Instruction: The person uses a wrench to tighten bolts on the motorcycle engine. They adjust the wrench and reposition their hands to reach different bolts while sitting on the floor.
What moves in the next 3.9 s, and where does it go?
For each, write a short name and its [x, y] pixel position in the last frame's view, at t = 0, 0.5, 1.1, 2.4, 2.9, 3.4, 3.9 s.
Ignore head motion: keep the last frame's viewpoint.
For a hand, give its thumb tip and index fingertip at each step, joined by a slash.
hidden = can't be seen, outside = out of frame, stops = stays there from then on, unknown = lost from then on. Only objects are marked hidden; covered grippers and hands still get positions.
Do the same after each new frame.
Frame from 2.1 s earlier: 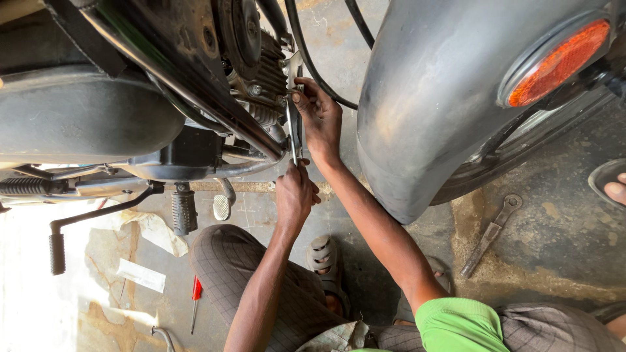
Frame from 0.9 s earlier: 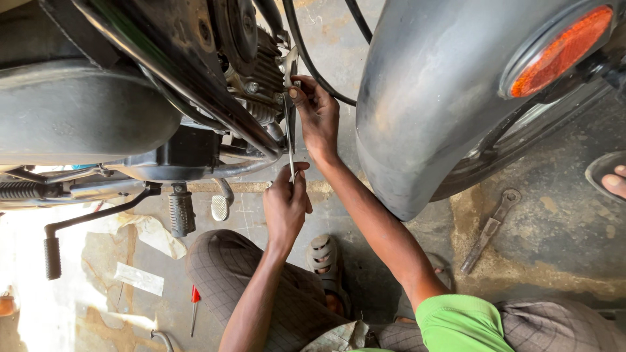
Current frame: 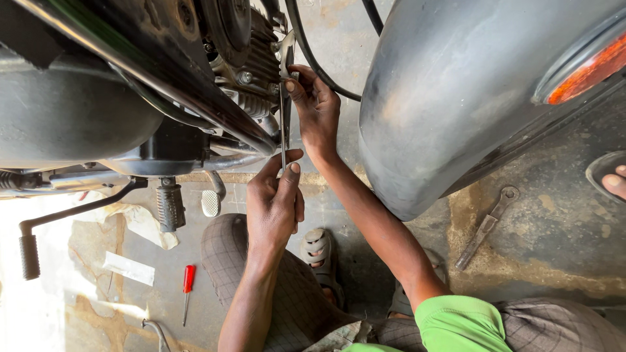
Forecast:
silver ring wrench: [284, 135] [301, 158] [283, 170] [274, 157] [281, 142] [276, 141] [281, 142]
left hand: [295, 163]/[302, 153] [309, 183]/[319, 163] [278, 211]/[297, 209] [270, 193]/[288, 193] [281, 182]/[279, 167] [277, 178]/[269, 161] [286, 173]/[293, 166]
right hand: [287, 85]/[290, 68] [294, 81]/[288, 69] [279, 80]/[273, 77] [300, 76]/[290, 73] [296, 90]/[294, 83] [296, 99]/[280, 85] [292, 98]/[278, 87]

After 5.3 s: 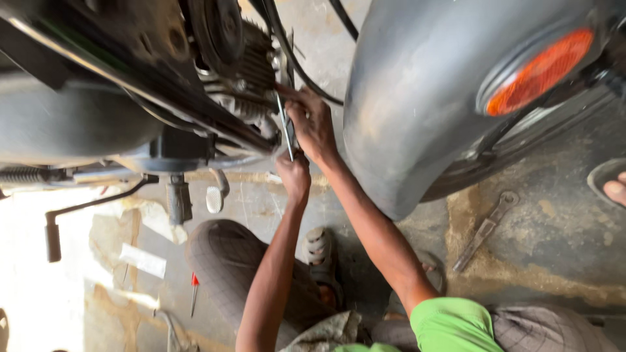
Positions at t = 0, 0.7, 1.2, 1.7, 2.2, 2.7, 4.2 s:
silver ring wrench: [286, 129] [284, 118] [283, 127] [278, 118] [281, 138] [275, 136] [284, 121]
left hand: [299, 147]/[303, 153] [296, 121]/[299, 120] [292, 136]/[295, 139] [273, 160]/[278, 153] [282, 167]/[283, 162] [276, 166]/[277, 159] [290, 153]/[291, 155]
right hand: [291, 98]/[276, 83] [286, 94]/[276, 72] [286, 88]/[283, 70] [295, 92]/[277, 78] [297, 97]/[280, 80] [286, 100]/[272, 82] [294, 90]/[281, 67]

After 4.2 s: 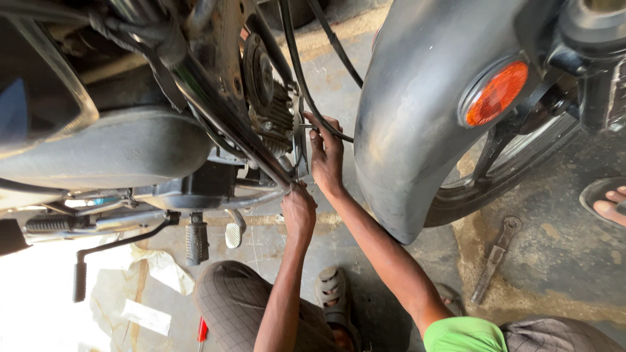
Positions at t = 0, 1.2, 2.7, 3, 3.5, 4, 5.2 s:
silver ring wrench: [297, 161] [295, 165] [300, 170] [299, 173] [298, 174] [299, 191] [300, 201]
left hand: [304, 189]/[305, 192] [302, 187]/[305, 198] [309, 195]/[315, 203] [307, 199]/[308, 209] [303, 199]/[314, 209] [295, 222]/[309, 231] [294, 238]/[310, 251]
right hand: [310, 130]/[299, 111] [298, 132]/[303, 110] [300, 131]/[304, 110] [301, 134]/[305, 114] [302, 136]/[305, 115] [320, 131]/[305, 118] [287, 132]/[287, 127]

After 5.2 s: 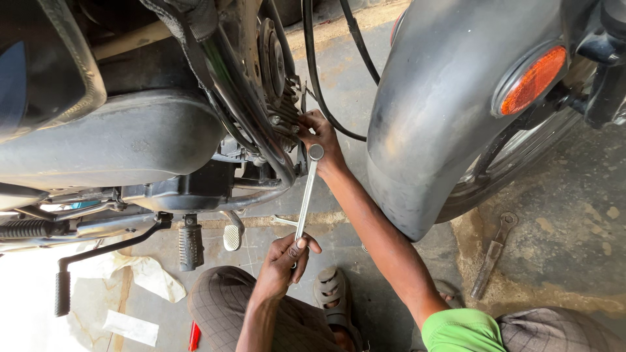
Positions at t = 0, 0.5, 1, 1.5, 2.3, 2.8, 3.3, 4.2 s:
silver ring wrench: [306, 198] [301, 198] [298, 197] [300, 196] [295, 178] [295, 177] [298, 172] [305, 171]
left hand: [302, 237]/[318, 250] [300, 238]/[315, 252] [298, 237]/[313, 251] [300, 236]/[315, 249] [297, 208]/[300, 213] [302, 205]/[304, 208] [306, 195]/[323, 201] [317, 191]/[329, 191]
right hand: [291, 128]/[289, 123] [292, 130]/[290, 127] [290, 129]/[289, 128] [294, 131]/[290, 128] [312, 136]/[307, 128] [306, 147]/[294, 131] [307, 145]/[293, 124] [308, 141]/[296, 120]

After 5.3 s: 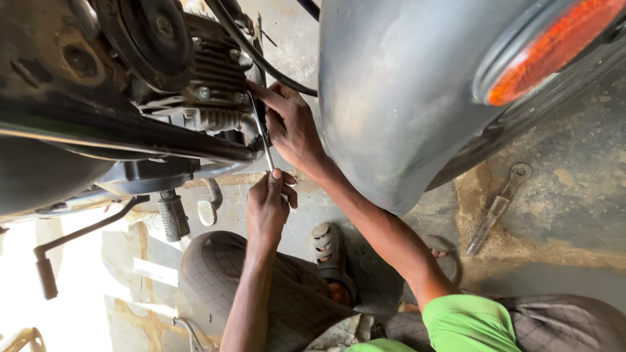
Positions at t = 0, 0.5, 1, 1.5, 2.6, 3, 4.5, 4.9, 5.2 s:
silver ring wrench: [264, 144] [261, 146] [258, 146] [256, 180] [266, 181] [264, 181] [273, 179] [275, 185] [280, 179]
left hand: [275, 171]/[294, 183] [269, 172]/[293, 182] [276, 181]/[284, 179] [256, 217]/[270, 216] [254, 224]/[269, 226] [252, 224]/[269, 225] [257, 223]/[271, 226] [258, 224]/[273, 227] [262, 219]/[277, 223]
right hand: [273, 107]/[247, 83] [273, 110]/[248, 82] [270, 108]/[255, 97] [247, 86]/[244, 87] [254, 82]/[250, 78] [254, 81]/[250, 76] [256, 81]/[250, 77] [253, 82]/[248, 80] [255, 79]/[249, 75]

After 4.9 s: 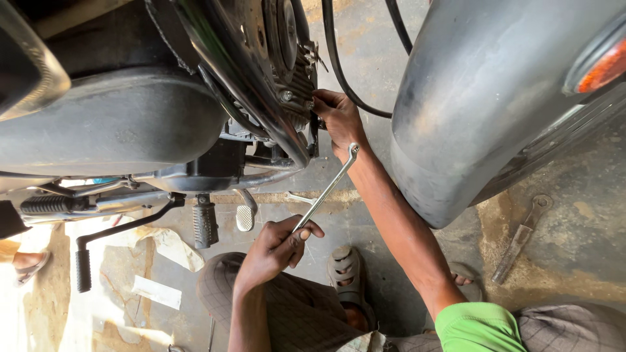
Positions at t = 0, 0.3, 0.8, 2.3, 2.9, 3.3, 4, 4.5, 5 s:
silver ring wrench: [326, 192] [331, 186] [318, 186] [240, 164] [235, 165] [239, 160] [238, 136] [229, 139] hidden
left hand: [309, 227]/[319, 233] [313, 222]/[323, 229] [299, 228]/[316, 233] [223, 198]/[245, 182] [220, 199]/[241, 184] [223, 193]/[245, 177] [227, 153]/[255, 143] [215, 145]/[242, 136] [269, 121]/[292, 119]
right hand: [308, 101]/[303, 99] [309, 99]/[304, 96] [309, 99]/[304, 96] [281, 51]/[293, 10] [278, 48]/[288, 7] [279, 45]/[286, 6] [298, 62]/[300, 49] [304, 70]/[289, 63] [294, 71]/[286, 66]

